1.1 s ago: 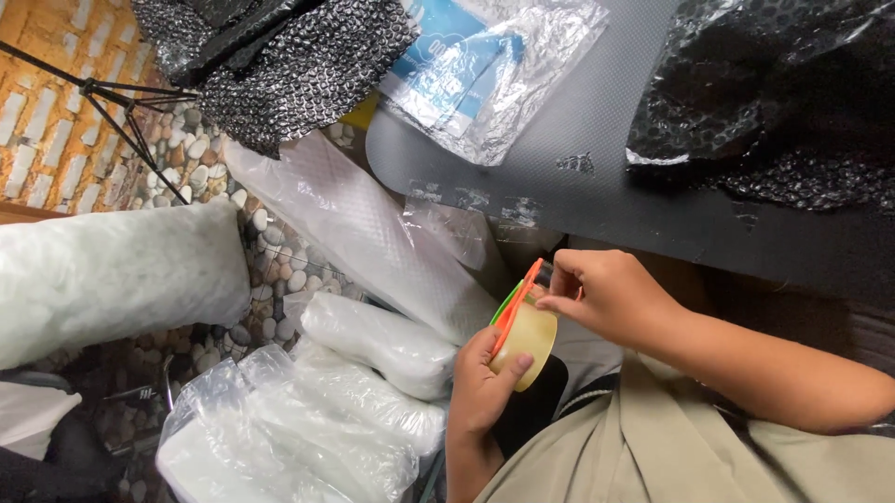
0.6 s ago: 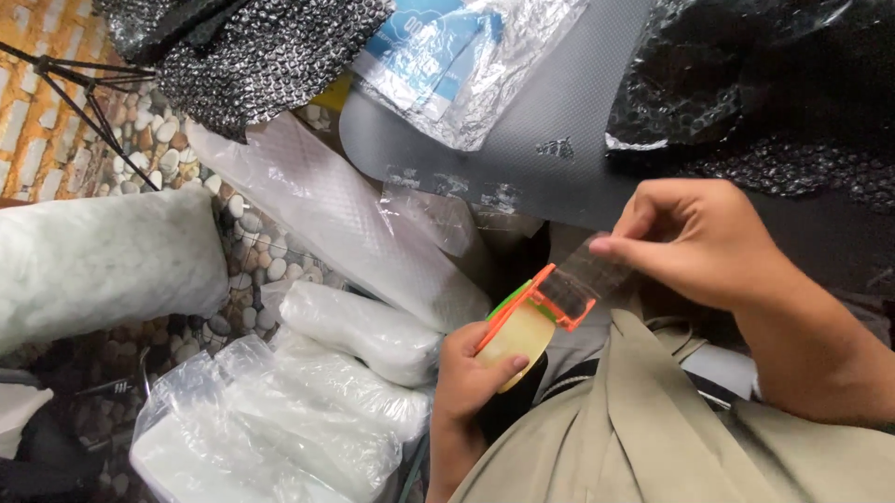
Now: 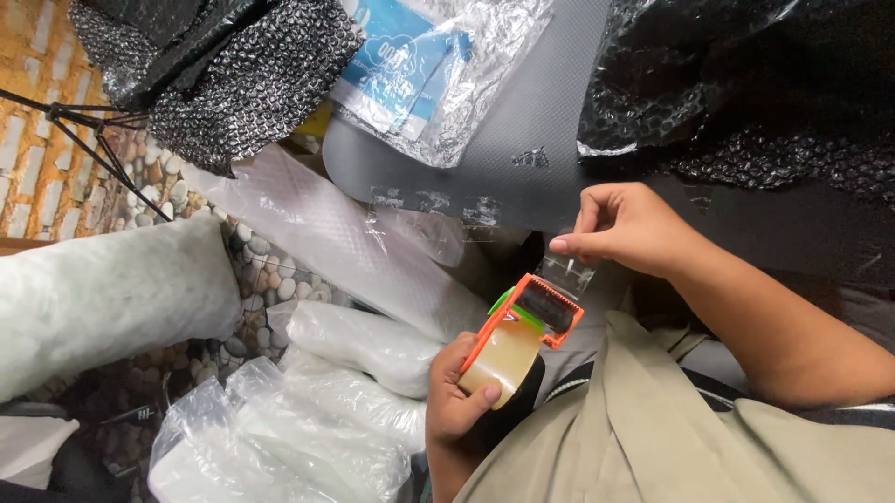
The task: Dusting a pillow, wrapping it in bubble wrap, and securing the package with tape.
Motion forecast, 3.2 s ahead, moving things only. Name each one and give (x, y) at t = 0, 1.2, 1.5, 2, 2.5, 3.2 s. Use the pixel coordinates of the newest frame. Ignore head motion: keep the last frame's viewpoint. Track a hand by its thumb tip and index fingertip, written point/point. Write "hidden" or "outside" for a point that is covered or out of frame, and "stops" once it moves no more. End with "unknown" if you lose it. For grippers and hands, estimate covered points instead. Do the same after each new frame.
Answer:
orange tape dispenser with clear tape roll: (512, 342) (452, 318) (465, 311) (502, 310) (530, 312) (540, 322)
strip of clear tape: (566, 268) (525, 236) (527, 228) stops
left hand: (498, 387)/(490, 373) (455, 373)/(437, 329) (473, 365)/(459, 324) (531, 360)/(501, 349) (561, 362)/(520, 360) (546, 365)/(528, 353)
right hand: (552, 248)/(591, 241) (530, 229)/(550, 195) (493, 252)/(502, 212) (522, 277)/(520, 257) (572, 274)/(574, 276) (595, 349)/(597, 348)

